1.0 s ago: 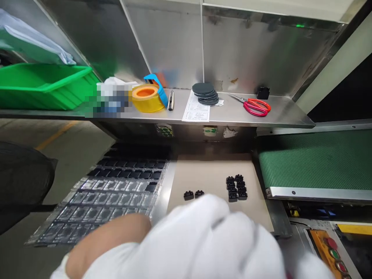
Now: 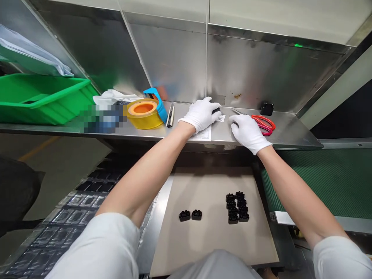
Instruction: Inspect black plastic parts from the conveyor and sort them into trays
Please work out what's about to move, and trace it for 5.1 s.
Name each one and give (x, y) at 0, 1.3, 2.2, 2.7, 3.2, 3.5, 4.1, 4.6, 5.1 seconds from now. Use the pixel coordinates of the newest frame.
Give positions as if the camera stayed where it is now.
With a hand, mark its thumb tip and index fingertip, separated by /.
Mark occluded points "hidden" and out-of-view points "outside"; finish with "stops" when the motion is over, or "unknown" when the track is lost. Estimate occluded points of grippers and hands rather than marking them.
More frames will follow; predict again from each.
red-handled scissors: (262, 124) (262, 124) (255, 120) (262, 179) outside outside outside stops
small white printed label sheet: (221, 118) (231, 149) (211, 199) (217, 196) (244, 226) (237, 233) (242, 239) (242, 241) (242, 243)
stack of dark sanding discs: (214, 109) (203, 108) stops
left hand: (220, 113)/(219, 110) (224, 121)/(225, 108) (215, 203)/(211, 195) (222, 202)/(222, 189) (244, 232)/(245, 210) (238, 238)/(240, 216) (243, 245)/(245, 221) (242, 245)/(245, 221) (244, 251)/(246, 222)
right hand: (234, 125)/(229, 124) (240, 149)/(233, 149) (259, 125)/(259, 123) unknown

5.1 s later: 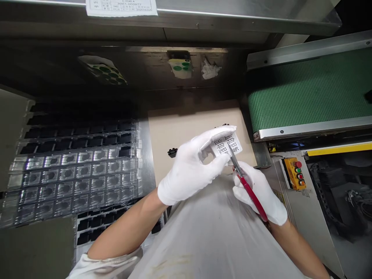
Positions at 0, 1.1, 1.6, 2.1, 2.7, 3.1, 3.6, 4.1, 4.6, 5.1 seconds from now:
red-handled scissors: (245, 184) (245, 184) (244, 185) (243, 185) (242, 183) (242, 183) (243, 183) (232, 171) (229, 171) (261, 159)
small white printed label sheet: (227, 145) (228, 146) (227, 147) (226, 148) (225, 148) (225, 149) (209, 139) (201, 153) (208, 159) (194, 149)
left hand: (230, 155)/(232, 130) (227, 156)/(235, 131) (221, 158)/(235, 133) (220, 159)/(235, 134) (223, 160)/(236, 136) (223, 160)/(235, 138) (221, 138)/(218, 130) (205, 151)/(205, 146) (209, 152)/(210, 156) (199, 142)/(197, 141)
right hand: (226, 191)/(230, 177) (231, 188)/(236, 184) (227, 188)/(237, 186) (225, 189)/(231, 187) (224, 189)/(225, 179) (225, 188)/(234, 186) (230, 188)/(235, 184) (224, 175)/(234, 174) (225, 175)/(235, 172) (251, 159)/(251, 148)

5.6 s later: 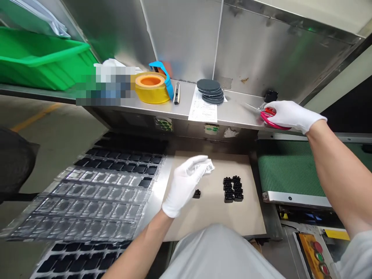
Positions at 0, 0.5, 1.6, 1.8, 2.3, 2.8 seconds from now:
small white printed label sheet: (206, 167) (235, 136) (224, 99) (221, 95) (225, 103) (225, 103)
left hand: (209, 165)/(207, 159) (238, 133)/(236, 125) (218, 91)/(212, 84) (219, 94)/(213, 85) (222, 99)/(221, 81) (216, 90)/(221, 84)
right hand: (265, 119)/(262, 116) (254, 125)/(252, 131) (227, 94)/(227, 99) (221, 97)/(223, 97) (237, 96)/(233, 98) (252, 119)/(248, 123)

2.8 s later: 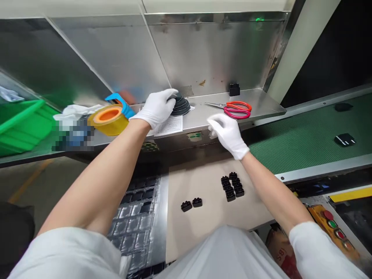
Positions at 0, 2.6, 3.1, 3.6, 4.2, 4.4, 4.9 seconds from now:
black plastic part: (345, 140) (345, 140) hidden hidden (357, 133) (358, 133) (348, 141)
black plastic part: (344, 107) (344, 107) (344, 107) (344, 107) (333, 112) (336, 112) (321, 158)
right hand: (207, 119)/(207, 123) (317, 152)/(311, 156) (330, 141)/(338, 134) (329, 141)/(325, 141) (354, 125)/(341, 130) (365, 124)/(345, 128) (353, 128)/(332, 136)

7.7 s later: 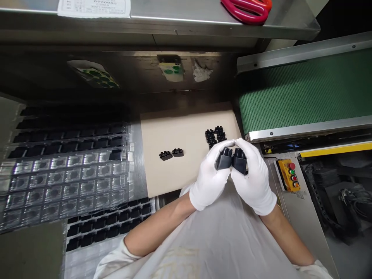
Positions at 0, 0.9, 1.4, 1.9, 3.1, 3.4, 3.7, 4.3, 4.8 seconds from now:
black plastic part: (240, 161) (236, 155) (247, 168) (234, 169) (216, 124) (217, 128) (216, 131) (219, 139) (220, 141)
black plastic part: (224, 159) (223, 158) (221, 165) (221, 165) (210, 126) (209, 129) (211, 134) (213, 141) (213, 142)
cluster of black plastic parts: (216, 136) (216, 136) (216, 136) (216, 136) (216, 136) (216, 136) (217, 142) (220, 152) (220, 154)
left hand: (230, 163)/(235, 144) (229, 163)/(234, 145) (228, 175)/(223, 143) (218, 165)/(223, 140) (205, 128)/(204, 127) (210, 127)/(208, 131) (211, 129)/(210, 133) (212, 136)/(211, 136) (215, 140)/(212, 136)
right hand: (235, 164)/(236, 141) (234, 159)/(235, 143) (241, 173)/(247, 151) (236, 170)/(230, 151) (216, 123)/(215, 118) (218, 126)/(215, 122) (217, 127)/(214, 126) (219, 134)/(216, 132) (219, 136)/(217, 134)

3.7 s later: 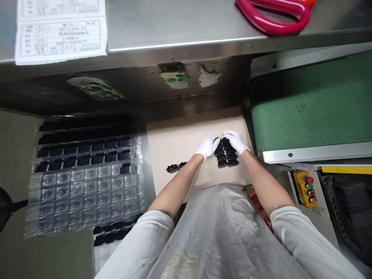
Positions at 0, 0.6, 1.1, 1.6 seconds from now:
black plastic part: (225, 141) (228, 149) stops
black plastic part: (219, 143) (221, 150) stops
cluster of black plastic parts: (226, 156) (229, 165) stops
left hand: (219, 139)/(218, 142) (220, 146)/(219, 145) (224, 151)/(220, 145) (217, 162)/(211, 153)
right hand: (226, 137)/(223, 135) (228, 144)/(225, 141) (228, 146)/(225, 143) (249, 172)/(246, 167)

